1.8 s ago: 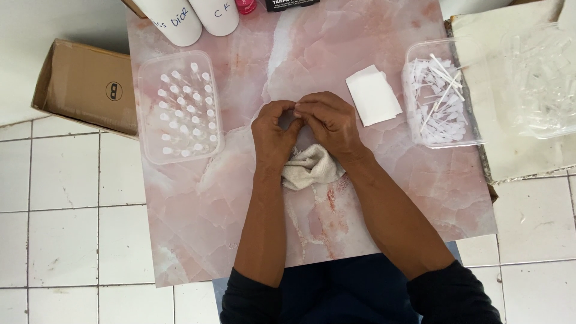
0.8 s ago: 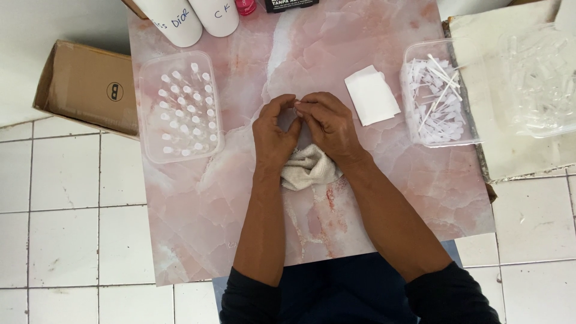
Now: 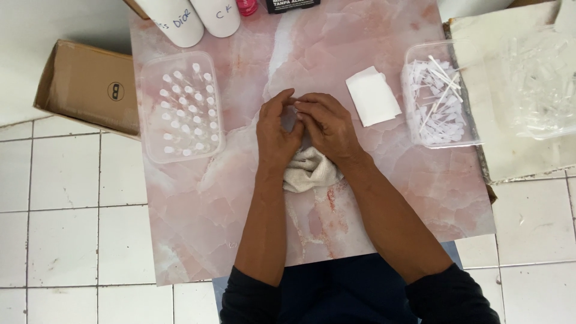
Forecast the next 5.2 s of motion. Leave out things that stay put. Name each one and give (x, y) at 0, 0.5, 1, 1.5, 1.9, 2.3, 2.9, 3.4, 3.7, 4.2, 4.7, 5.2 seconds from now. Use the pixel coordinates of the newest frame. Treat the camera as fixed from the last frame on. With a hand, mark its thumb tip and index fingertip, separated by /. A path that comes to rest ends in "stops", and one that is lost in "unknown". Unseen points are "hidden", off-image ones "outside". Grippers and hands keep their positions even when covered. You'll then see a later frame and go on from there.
beige cloth rag: (311, 171) (311, 171) (311, 171) (307, 174) (340, 99) (303, 106) (305, 101) (330, 93) (337, 77) (341, 86) stops
small clear glass vial: (293, 108) (295, 108) (297, 103) (278, 95) (286, 100) (283, 105) (300, 108) (278, 103) (285, 102) (295, 109) (305, 116) (301, 118)
left hand: (302, 118)/(293, 91) (303, 118)/(295, 95) (303, 114)/(294, 97) (283, 104)/(272, 85) (295, 107)/(276, 88) (286, 112)/(273, 97) (305, 110)/(297, 105) (284, 103)/(277, 100) (287, 103)/(282, 99) (299, 110)/(298, 104) (300, 112)/(300, 108) (300, 114)/(298, 112)
right hand: (300, 110)/(295, 106) (301, 106)/(298, 106) (302, 108)/(298, 96) (299, 177)/(301, 159) (359, 87)/(364, 88) (298, 119)/(294, 114) (307, 117)/(302, 109) (353, 88)/(348, 75) (331, 98)/(323, 89) (311, 113)/(297, 105) (304, 119)/(301, 110) (298, 114)/(291, 112)

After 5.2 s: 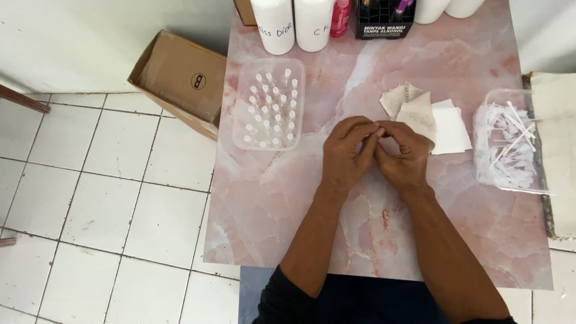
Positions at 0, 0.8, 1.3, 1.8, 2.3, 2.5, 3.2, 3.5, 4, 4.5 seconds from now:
small clear glass vial: (379, 131) (281, 131) (286, 137) hidden hidden hidden hidden hidden hidden hidden
left hand: (380, 128)/(379, 125) (279, 126)/(282, 124) (284, 132)/(285, 129) (286, 133)/(289, 128) (383, 150)/(386, 146) (435, 158)/(437, 155) outside outside outside outside
right hand: (374, 128)/(370, 125) (281, 135)/(275, 128) (285, 141)/(282, 139) (294, 143)/(282, 131) (381, 155)/(373, 156) (436, 163)/(429, 165) outside outside outside outside

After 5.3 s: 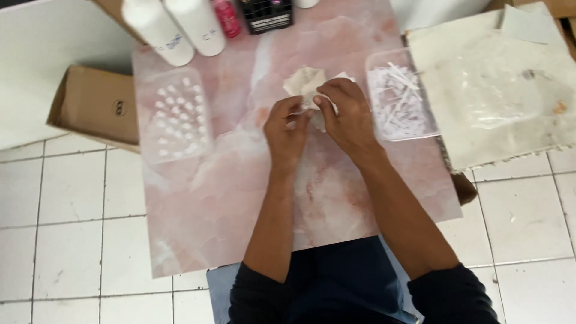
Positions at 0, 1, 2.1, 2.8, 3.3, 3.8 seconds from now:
beige cloth rag: (306, 88) (264, 127) (280, 119) (282, 128) (285, 129) (284, 121)
left hand: (313, 110)/(302, 97) (275, 128)/(269, 119) (281, 123)/(278, 111) (277, 118)/(271, 106) (271, 112)/(268, 110) (282, 111)/(279, 103)
right hand: (317, 94)/(318, 89) (271, 121)/(264, 117) (285, 113)/(283, 104) (284, 119)/(280, 108) (282, 116)/(281, 108) (286, 111)/(279, 104)

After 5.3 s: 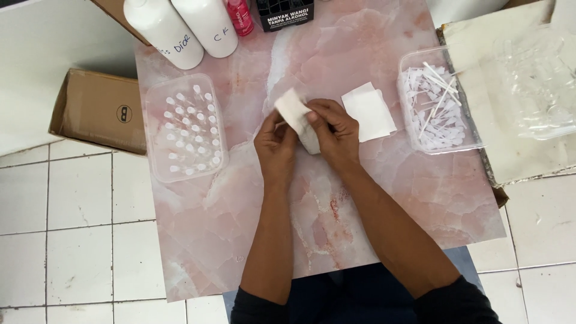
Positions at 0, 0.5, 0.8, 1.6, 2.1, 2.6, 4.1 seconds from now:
beige cloth rag: (298, 120) (293, 130) (309, 126) (290, 133) (299, 130) (306, 140) (304, 130)
left hand: (301, 118)/(289, 102) (291, 122)/(280, 113) (305, 124)/(297, 115) (291, 121)/(286, 120) (295, 120)/(297, 118) (297, 124)/(302, 121) (300, 118)/(295, 106)
right hand: (309, 113)/(303, 107) (295, 126)/(298, 116) (312, 106)/(309, 107) (300, 128)/(297, 118) (302, 125)/(297, 119) (311, 123)/(301, 126) (307, 118)/(302, 115)

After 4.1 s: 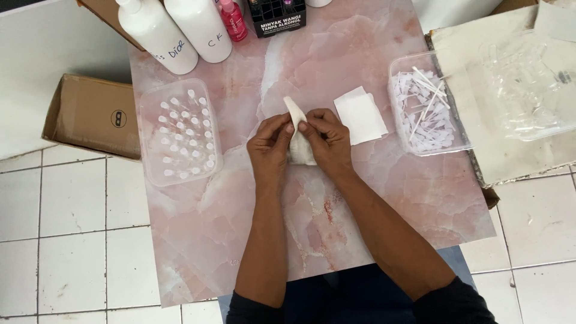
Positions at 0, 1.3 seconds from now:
beige cloth rag: (299, 135) (315, 140)
left hand: (294, 124)/(290, 112) (304, 134)/(307, 127)
right hand: (301, 123)/(297, 121) (315, 118)/(314, 125)

